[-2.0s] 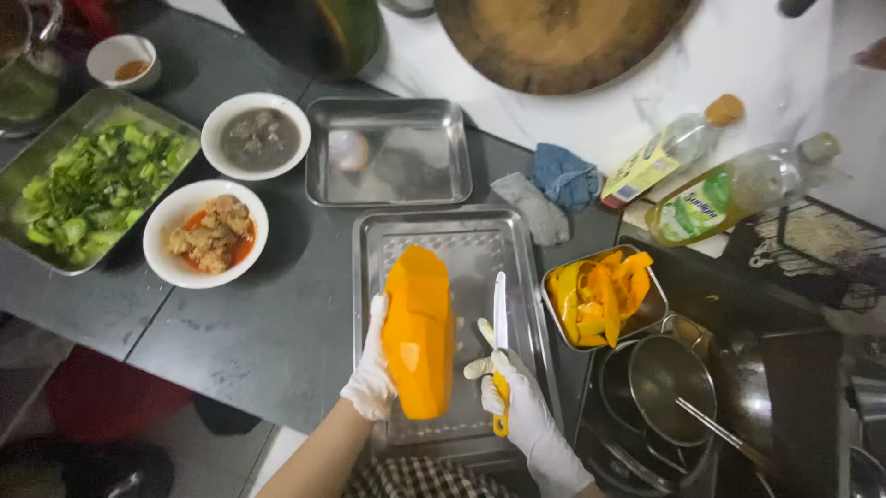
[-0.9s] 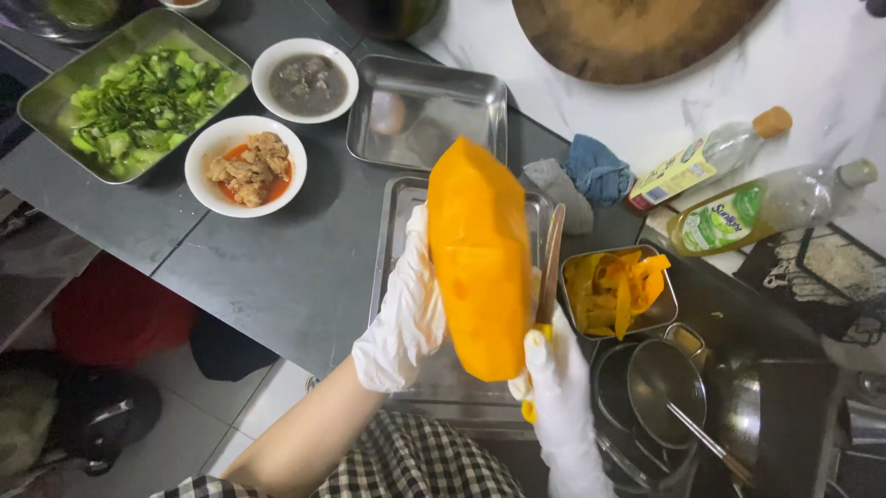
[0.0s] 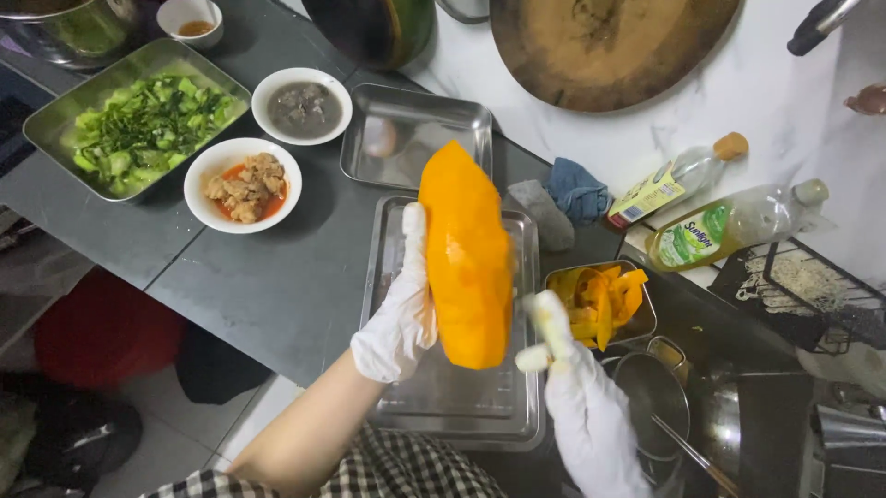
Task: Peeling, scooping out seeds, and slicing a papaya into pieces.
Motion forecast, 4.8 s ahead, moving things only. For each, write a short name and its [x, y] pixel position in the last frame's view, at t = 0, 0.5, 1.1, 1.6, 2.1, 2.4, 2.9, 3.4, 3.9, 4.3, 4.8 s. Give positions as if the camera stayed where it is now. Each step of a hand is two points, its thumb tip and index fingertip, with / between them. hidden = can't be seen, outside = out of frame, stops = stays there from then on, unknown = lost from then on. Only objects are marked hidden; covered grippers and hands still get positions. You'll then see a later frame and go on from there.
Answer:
peeled orange papaya: [467, 256] [494, 287] [507, 310] [516, 317] [505, 327] [473, 315] [451, 295] [431, 299] [425, 304] [432, 305] [477, 288]
yellow-handled knife: [551, 326] [511, 350] [582, 337] [593, 323] [610, 309] [619, 306] [554, 334] [501, 332] [501, 334] [501, 333] [503, 364]
left hand: [410, 211]/[485, 218] [454, 230]/[512, 248] [480, 241]/[534, 265] [498, 260]/[542, 277] [473, 266]/[528, 291] [435, 255]/[509, 279] [413, 251]/[472, 262] [385, 262]/[458, 269] [390, 261]/[456, 270] [394, 261]/[462, 277] [487, 296]/[446, 227]
right hand: [561, 362]/[557, 302] [533, 381]/[523, 308] [576, 356]/[557, 311] [528, 327]/[584, 278] [567, 316]/[563, 288] [596, 305]/[623, 291] [543, 327]/[538, 313] [507, 333]/[485, 319] [505, 333]/[483, 322] [505, 335]/[484, 323] [518, 350]/[486, 342]

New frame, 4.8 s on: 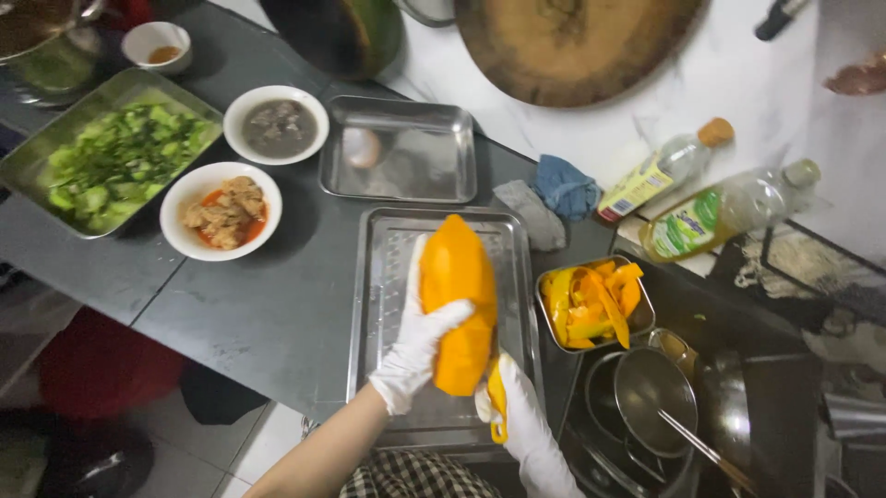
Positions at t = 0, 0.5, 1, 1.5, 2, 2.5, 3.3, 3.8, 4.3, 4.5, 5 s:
peeled orange papaya: [460, 302] [463, 305] [470, 306] [449, 276] [456, 309] [494, 347] [508, 362] [495, 347] [491, 337] [497, 334] [500, 350]
yellow-handled knife: [496, 373] [501, 411] [528, 395] [549, 348] [559, 338] [533, 334] [547, 310] [587, 319] [538, 355] [520, 355] [514, 327]
left hand: [468, 309]/[425, 241] [427, 279]/[416, 238] [391, 258]/[452, 240] [372, 249]/[466, 230] [387, 253]/[492, 257] [465, 262]/[525, 285] [482, 278]/[534, 289] [466, 267]/[520, 284] [452, 261]/[516, 284] [457, 262]/[516, 279] [463, 271]/[521, 288]
right hand: [509, 360]/[477, 352] [485, 383]/[493, 342] [508, 403]/[506, 343] [527, 373]/[536, 320] [576, 365]/[564, 306] [552, 368]/[542, 281] [566, 340]/[559, 287] [599, 315]/[571, 309] [550, 372]/[565, 305] [539, 382]/[520, 293] [523, 356]/[511, 289]

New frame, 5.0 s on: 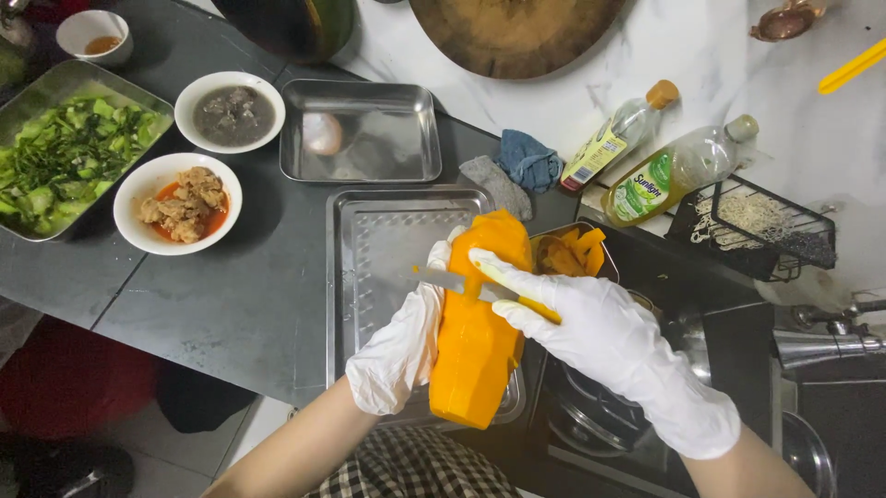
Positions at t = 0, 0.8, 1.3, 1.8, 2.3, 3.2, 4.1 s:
peeled orange papaya: [479, 318] [483, 323] [478, 322] [460, 308] [439, 290] [427, 285] [426, 283]
yellow-handled knife: [490, 292] [496, 299] [542, 282] [577, 289] [553, 292] [488, 240] [471, 277]
left hand: [437, 243]/[495, 257] [439, 249]/[493, 260] [436, 250]/[488, 260] [414, 249]/[466, 259] [396, 235]/[464, 245] [395, 237]/[449, 252] [391, 239]/[442, 248]
right hand: [500, 319]/[485, 255] [507, 321]/[484, 257] [535, 289]/[511, 259] [587, 280]/[548, 277] [558, 300]/[555, 249] [483, 225]/[473, 201] [466, 256]/[453, 230]

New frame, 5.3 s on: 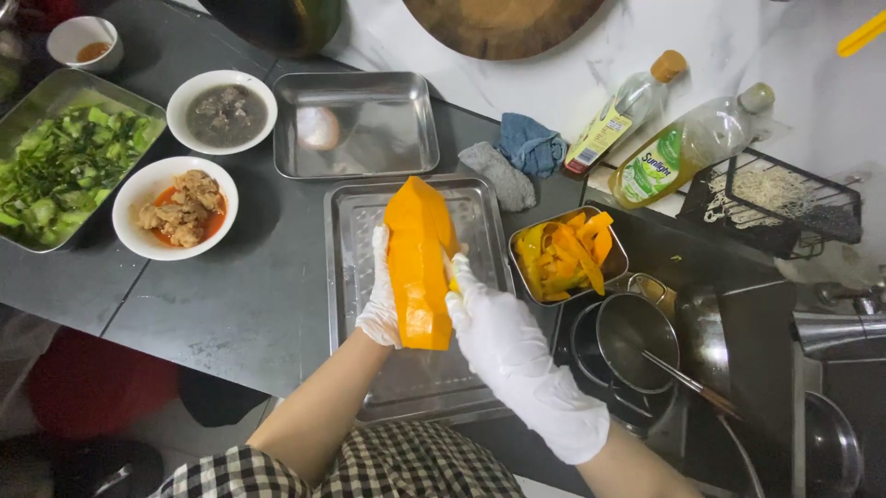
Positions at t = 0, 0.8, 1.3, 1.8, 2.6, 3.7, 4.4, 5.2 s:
peeled orange papaya: [419, 264] [410, 245] [408, 248] [402, 247] [432, 250] [427, 264] [410, 267] [340, 251]
yellow-handled knife: [451, 277] [450, 326] [441, 331] [435, 334] [433, 348] [430, 337] [442, 336] [429, 356]
papaya half with seeds: hidden hidden hidden hidden hidden [456, 249] [465, 262] [441, 285]
left hand: [377, 223]/[442, 225] [362, 217]/[417, 206] [355, 225]/[413, 204] [346, 223]/[407, 200] [371, 213]/[449, 212] [448, 266]/[417, 206] [412, 257]/[416, 220] [289, 224]/[346, 200]
right hand: [455, 299]/[463, 260] [450, 359]/[457, 306] [442, 368]/[451, 323] [449, 349]/[459, 315] [459, 323]/[483, 250] [437, 296]/[479, 225] [465, 285]/[477, 249] [413, 377]/[420, 319]

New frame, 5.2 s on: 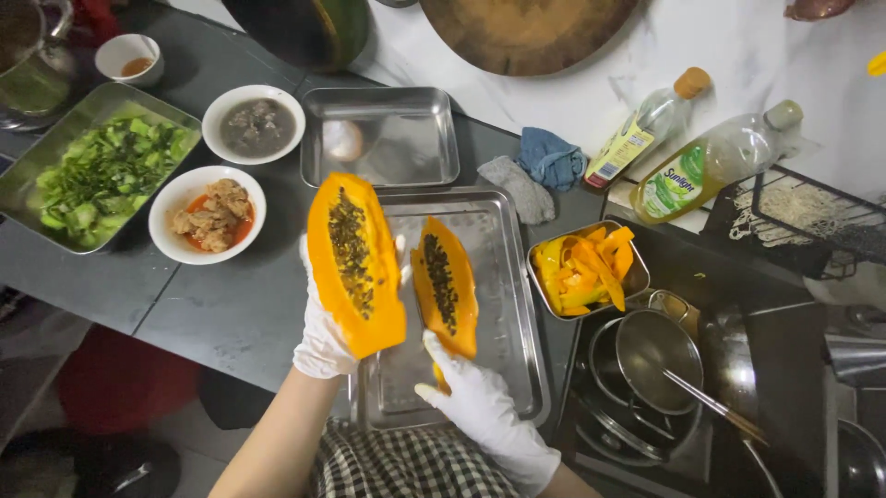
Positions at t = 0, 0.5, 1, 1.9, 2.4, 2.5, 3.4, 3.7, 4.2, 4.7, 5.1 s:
peeled orange papaya: [354, 266] [364, 271] [392, 286] [550, 277] [556, 271] [556, 270] [561, 274] [566, 278] [580, 286] [584, 305] [591, 316]
yellow-handled knife: [439, 371] [436, 361] [523, 397] [637, 395] [648, 397] [636, 398] [613, 383] [637, 374] [656, 328] [556, 295] [583, 271]
left hand: [306, 239]/[362, 217] [294, 225]/[389, 215] [349, 222]/[431, 241] [519, 220]/[572, 235] [529, 219]/[575, 232] [530, 216]/[576, 229] [537, 220]/[577, 230] [552, 224]/[583, 240] [561, 229]/[597, 247] [574, 244]/[601, 257] [582, 251]/[618, 272]
right hand: [423, 392]/[431, 334] [446, 405]/[453, 335] [513, 431]/[521, 396] [659, 427]/[650, 380] [671, 428]/[660, 387] [661, 431]/[654, 394] [639, 411]/[626, 381] [657, 410]/[652, 370] [647, 366]/[647, 348] [584, 335]/[589, 310] [611, 308]/[605, 287]

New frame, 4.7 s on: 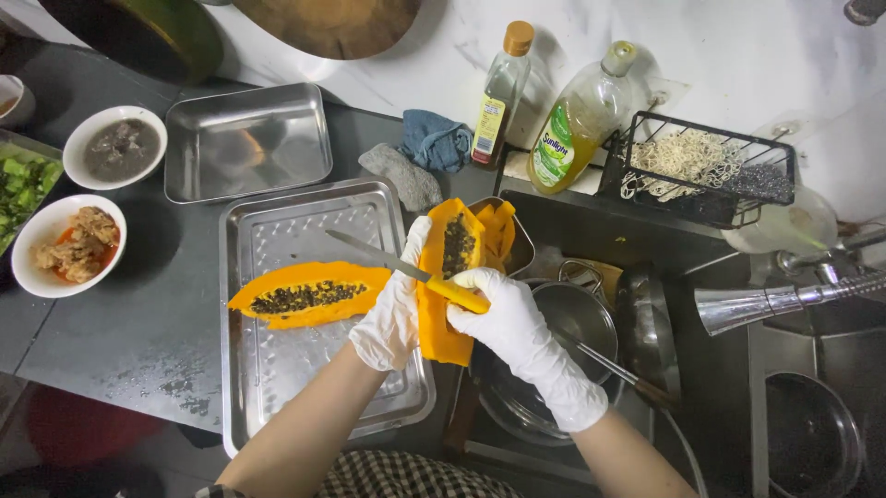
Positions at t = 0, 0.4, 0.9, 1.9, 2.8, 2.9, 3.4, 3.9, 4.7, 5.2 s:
peeled orange papaya: [450, 281] [444, 290] [438, 290] [433, 283] [419, 282] [417, 279] [428, 286] [432, 292] stops
yellow-handled knife: [418, 274] [440, 246] [481, 195] [466, 212] [494, 242] [507, 267] [509, 324] [523, 312] [522, 299] [520, 297]
left hand: [425, 220]/[466, 229] [417, 225]/[474, 241] [410, 225]/[465, 241] [406, 217]/[459, 236] [388, 221]/[442, 233] [388, 218]/[439, 232] [406, 223]/[454, 240] [414, 226]/[460, 246] [409, 228]/[456, 242] [419, 228]/[466, 247]
right hand: [449, 311]/[456, 285] [470, 279]/[467, 259] [497, 239]/[501, 217] [481, 245]/[484, 224] [511, 269]/[503, 227] [542, 290]/[526, 261] [535, 340]/[518, 307] [543, 327]/[527, 297] [547, 323]/[537, 286] [545, 317]/[536, 287]

